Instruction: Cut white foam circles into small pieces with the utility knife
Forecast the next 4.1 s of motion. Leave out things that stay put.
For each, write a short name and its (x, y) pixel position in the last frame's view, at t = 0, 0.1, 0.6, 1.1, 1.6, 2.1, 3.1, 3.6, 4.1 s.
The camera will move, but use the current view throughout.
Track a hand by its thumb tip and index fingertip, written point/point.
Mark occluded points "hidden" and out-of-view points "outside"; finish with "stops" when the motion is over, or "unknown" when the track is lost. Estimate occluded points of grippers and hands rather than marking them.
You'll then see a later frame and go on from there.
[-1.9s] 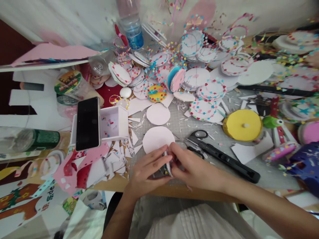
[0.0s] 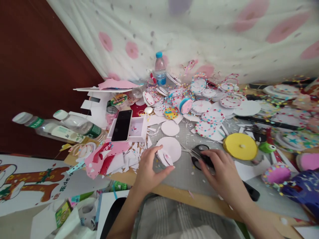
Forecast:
black utility knife: (219, 167) (220, 167) (219, 168) (223, 165) (199, 180) (197, 181) (200, 185) (202, 188) (199, 184)
left hand: (170, 165)/(163, 148) (169, 160)/(161, 144) (164, 157)/(161, 142) (162, 156)/(162, 142) (170, 159)/(165, 143) (172, 164)/(164, 142) (173, 165)/(167, 143) (175, 166)/(168, 145) (172, 163)/(165, 144)
right hand: (200, 161)/(200, 154) (204, 161)/(207, 153) (215, 167)/(216, 163) (213, 167)/(218, 167) (197, 182)/(189, 161) (196, 176)/(185, 159) (199, 183)/(186, 162) (200, 181)/(186, 164) (195, 178)/(182, 160)

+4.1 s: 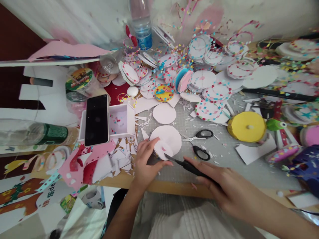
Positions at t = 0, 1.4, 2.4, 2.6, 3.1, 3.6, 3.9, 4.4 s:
small white foam disc ornament with beaded wire: (163, 150) (165, 157) (163, 157) (165, 158) (166, 159) (166, 149) stops
black utility knife: (200, 175) (200, 176) (202, 176) (203, 176) (206, 179) (207, 174) (208, 176) (203, 177)
left hand: (172, 163)/(161, 140) (170, 173)/(159, 144) (174, 180)/(153, 141) (174, 181)/(158, 143) (176, 184)/(158, 143) (175, 161)/(162, 139) (171, 162)/(157, 140) (173, 166)/(159, 141)
right hand: (201, 177)/(184, 158) (207, 179)/(187, 159) (210, 181)/(189, 159) (212, 180)/(189, 159) (217, 186)/(194, 162) (204, 176)/(190, 158) (207, 181)/(192, 160) (204, 182)/(190, 161)

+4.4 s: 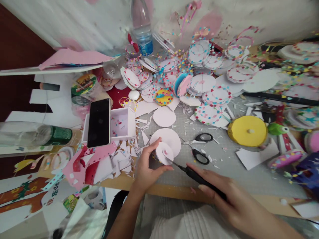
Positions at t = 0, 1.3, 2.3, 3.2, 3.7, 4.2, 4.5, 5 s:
small white foam disc ornament with beaded wire: (164, 153) (164, 153) (164, 153) (163, 153) (189, 179) (191, 182) (188, 178) (164, 141)
black utility knife: (202, 181) (195, 176) (196, 176) (221, 173) (204, 168) (212, 168) (209, 166) (198, 156)
left hand: (172, 169)/(158, 144) (170, 167)/(157, 144) (170, 167)/(157, 145) (162, 163)/(163, 139) (198, 194)/(203, 168) (196, 195)/(202, 171) (192, 187)/(197, 164) (158, 146)/(163, 137)
right hand: (202, 186)/(188, 164) (198, 179)/(183, 161) (200, 179)/(184, 160) (222, 177)/(211, 160) (192, 172)/(191, 165) (197, 175)/(199, 169) (194, 172)/(198, 167) (187, 158)/(187, 158)

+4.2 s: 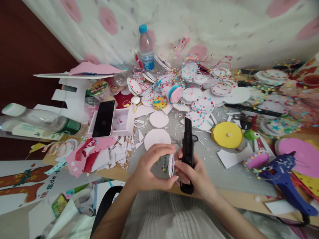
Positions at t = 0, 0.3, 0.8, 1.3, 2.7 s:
small white foam disc ornament with beaded wire: (170, 165) (169, 162) (154, 135) (157, 135) (159, 135)
black utility knife: (187, 155) (186, 154) (180, 148) (185, 158) (183, 160)
left hand: (174, 176)/(176, 153) (171, 170)/(174, 148) (149, 139)/(154, 132) (156, 140)/(157, 130) (157, 142)/(159, 125)
right hand: (175, 159)/(179, 158) (173, 157)/(178, 157) (170, 148)/(172, 150) (181, 161)/(180, 162) (180, 162)/(180, 161)

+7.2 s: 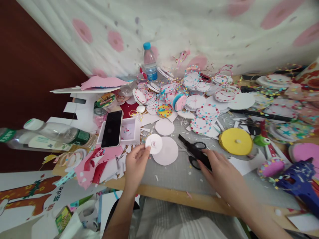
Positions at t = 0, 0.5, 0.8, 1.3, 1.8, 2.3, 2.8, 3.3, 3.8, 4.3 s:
small white foam disc ornament with beaded wire: (154, 144) (178, 161) (180, 163) (180, 174) (178, 174) (180, 179) (177, 171) (177, 173) (182, 184) (178, 171)
left hand: (150, 146)/(149, 146) (178, 174)/(179, 171) (178, 176)/(180, 176) (178, 179)/(179, 184) (178, 168)/(174, 185) (177, 170)/(169, 187) (176, 168)/(170, 185) (177, 169)/(171, 185) (179, 175)/(171, 192) (178, 165)/(173, 181)
right hand: (200, 160)/(202, 154) (178, 162)/(184, 169) (183, 164)/(187, 173) (187, 166)/(193, 183) (180, 173)/(188, 182) (182, 174)/(189, 186) (177, 179)/(185, 179) (180, 175)/(183, 178) (185, 180)/(186, 183) (182, 171)/(185, 172)

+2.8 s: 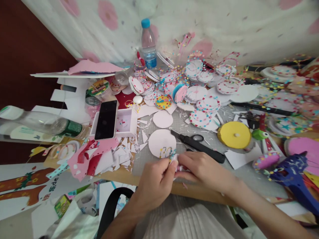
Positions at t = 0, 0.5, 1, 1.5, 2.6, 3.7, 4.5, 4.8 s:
small white foam disc ornament with beaded wire: (174, 164) (174, 167) (179, 177) (175, 165) (175, 165) (169, 151) (175, 149) (176, 148)
left hand: (174, 162)/(167, 178) (175, 163)/(169, 179) (177, 169)/(169, 186) (176, 159)/(170, 174) (174, 159)/(171, 170) (159, 153)/(155, 143) (172, 154)/(171, 157) (176, 154)/(174, 157)
right hand: (174, 173)/(182, 172) (178, 168)/(180, 171) (183, 173)/(183, 176) (179, 164)/(183, 165) (178, 168)/(184, 168) (174, 154)/(179, 157) (183, 158)/(180, 157) (185, 158)/(181, 156)

